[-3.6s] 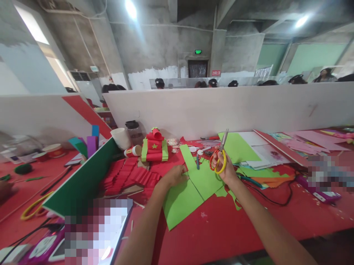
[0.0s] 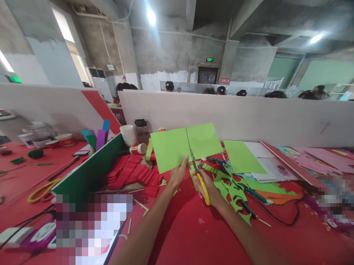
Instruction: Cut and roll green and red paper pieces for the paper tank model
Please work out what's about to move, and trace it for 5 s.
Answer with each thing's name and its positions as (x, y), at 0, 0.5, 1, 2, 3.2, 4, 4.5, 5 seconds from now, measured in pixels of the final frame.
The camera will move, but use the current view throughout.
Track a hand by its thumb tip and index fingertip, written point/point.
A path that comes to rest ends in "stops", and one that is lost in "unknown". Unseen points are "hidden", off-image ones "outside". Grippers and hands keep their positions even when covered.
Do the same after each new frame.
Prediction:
scissors with yellow and red handles: (199, 177) (199, 176) (200, 175) (199, 176) (201, 176) (201, 175) (203, 175) (211, 171)
left hand: (187, 158)/(190, 170) (187, 157)/(190, 169) (188, 158)/(191, 169) (187, 157)/(190, 169) (191, 158)/(193, 170) (191, 158)/(194, 171) (195, 160)/(196, 172) (164, 150)/(184, 155)
right hand: (193, 178)/(193, 175) (193, 178)/(193, 175) (194, 177)/(194, 175) (193, 177)/(193, 175) (194, 177)/(194, 173) (194, 177)/(193, 172) (197, 174)/(195, 170) (205, 172)/(206, 176)

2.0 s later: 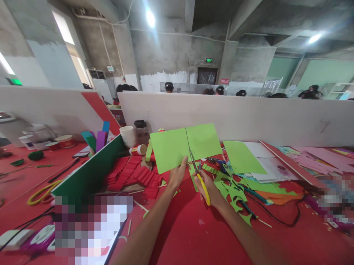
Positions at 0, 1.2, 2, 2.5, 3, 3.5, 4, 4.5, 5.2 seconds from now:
scissors with yellow and red handles: (199, 177) (201, 176) (200, 176) (203, 175) (211, 172) (217, 178) (212, 160) (210, 159) (208, 159)
green paper sheet with a dark center line: (188, 146) (191, 148) (190, 148) (188, 151) (191, 151) (189, 170) (187, 154) stops
left hand: (187, 157)/(190, 170) (190, 158)/(193, 171) (191, 159)/(193, 172) (195, 161)/(196, 173) (164, 151)/(183, 155) (175, 154)/(180, 148) (185, 153)/(189, 141) stops
right hand: (193, 177)/(193, 176) (194, 178)/(194, 173) (194, 178)/(193, 173) (197, 175)/(195, 171) (205, 172)/(206, 177) (216, 183)/(211, 178) (211, 164)/(209, 166) (212, 166)/(207, 160) (207, 163)/(202, 161)

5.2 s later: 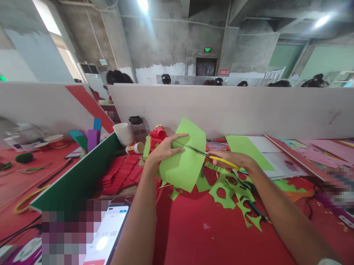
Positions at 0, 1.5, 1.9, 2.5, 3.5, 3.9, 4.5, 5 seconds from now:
green paper sheet with a dark center line: (187, 154) (188, 155) (189, 154) (189, 153) (192, 155) (189, 155) (192, 157) (193, 158)
left hand: (185, 149)/(189, 135) (188, 151)/(192, 136) (189, 151)/(193, 136) (189, 151)/(192, 136) (190, 152)/(195, 137) (186, 149)/(191, 138) (190, 152)/(195, 139) (190, 153)/(195, 138)
right hand: (211, 163)/(206, 159) (209, 165)/(207, 163) (209, 163)/(205, 161) (207, 163)/(207, 162) (207, 163)/(208, 162) (206, 162)/(206, 161) stops

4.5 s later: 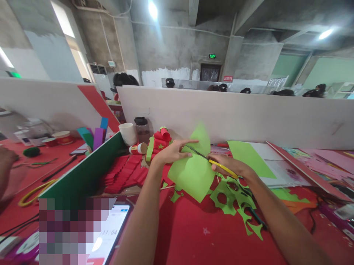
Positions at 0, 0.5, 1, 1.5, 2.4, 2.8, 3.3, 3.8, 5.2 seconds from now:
green paper sheet with a dark center line: (195, 160) (196, 161) (195, 162) (195, 164) (196, 167) (195, 168) (194, 167) (192, 166) (199, 196)
left hand: (193, 155)/(199, 142) (194, 156)/(199, 141) (192, 153)/(197, 143) (191, 156)/(198, 144) (191, 158)/(199, 144) (191, 159)/(199, 145) (192, 160)/(199, 147) (190, 159)/(197, 145) (190, 168)/(194, 164)

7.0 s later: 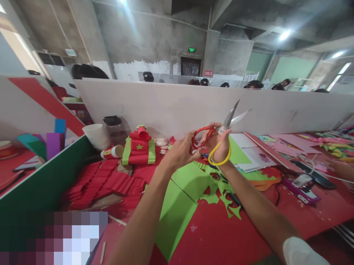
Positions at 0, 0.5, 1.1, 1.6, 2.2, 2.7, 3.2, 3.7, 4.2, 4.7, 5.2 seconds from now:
scissors with yellow and red handles: (218, 138) (211, 143) (201, 145) (191, 142) (192, 140) (180, 153) (181, 159) (185, 157) (198, 155) (199, 152) (199, 152)
left hand: (199, 152)/(198, 134) (198, 152)/(195, 150) (190, 141)/(187, 149) (181, 136)/(177, 144) (189, 136)/(184, 145) (179, 131)/(186, 134) (176, 126)/(181, 131) (192, 129)/(194, 135) (192, 157)/(194, 155) (193, 153)/(197, 149) (195, 151)/(199, 151)
right hand: (231, 128)/(209, 127) (221, 136)/(201, 136) (206, 155)/(198, 158) (204, 139)/(197, 144) (196, 137)/(196, 144) (181, 151)/(184, 156) (180, 154)/(182, 161) (188, 142)/(184, 148) (215, 129)/(207, 135) (216, 127)/(214, 131) (215, 126)/(210, 131)

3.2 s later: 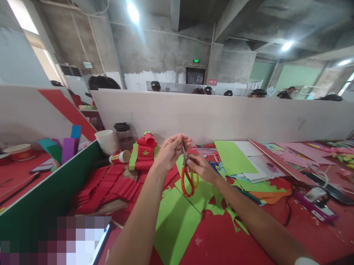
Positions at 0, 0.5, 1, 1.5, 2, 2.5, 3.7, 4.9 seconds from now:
scissors with yellow and red handles: (187, 166) (191, 164) (203, 163) (204, 160) (204, 160) (195, 146) (199, 145) (188, 157)
left hand: (183, 134)/(187, 139) (198, 137)/(200, 142) (198, 165)/(200, 162) (199, 161)/(203, 156) (200, 159)/(204, 159) (194, 144)/(195, 148) (192, 145)/(194, 155) (187, 156)/(187, 161)
right hand: (186, 161)/(187, 168) (194, 149)/(190, 155) (220, 137)/(212, 143) (221, 135)/(219, 139) (221, 134)/(215, 139) (197, 147)/(197, 152) (207, 146)/(208, 157) (193, 155)/(193, 165)

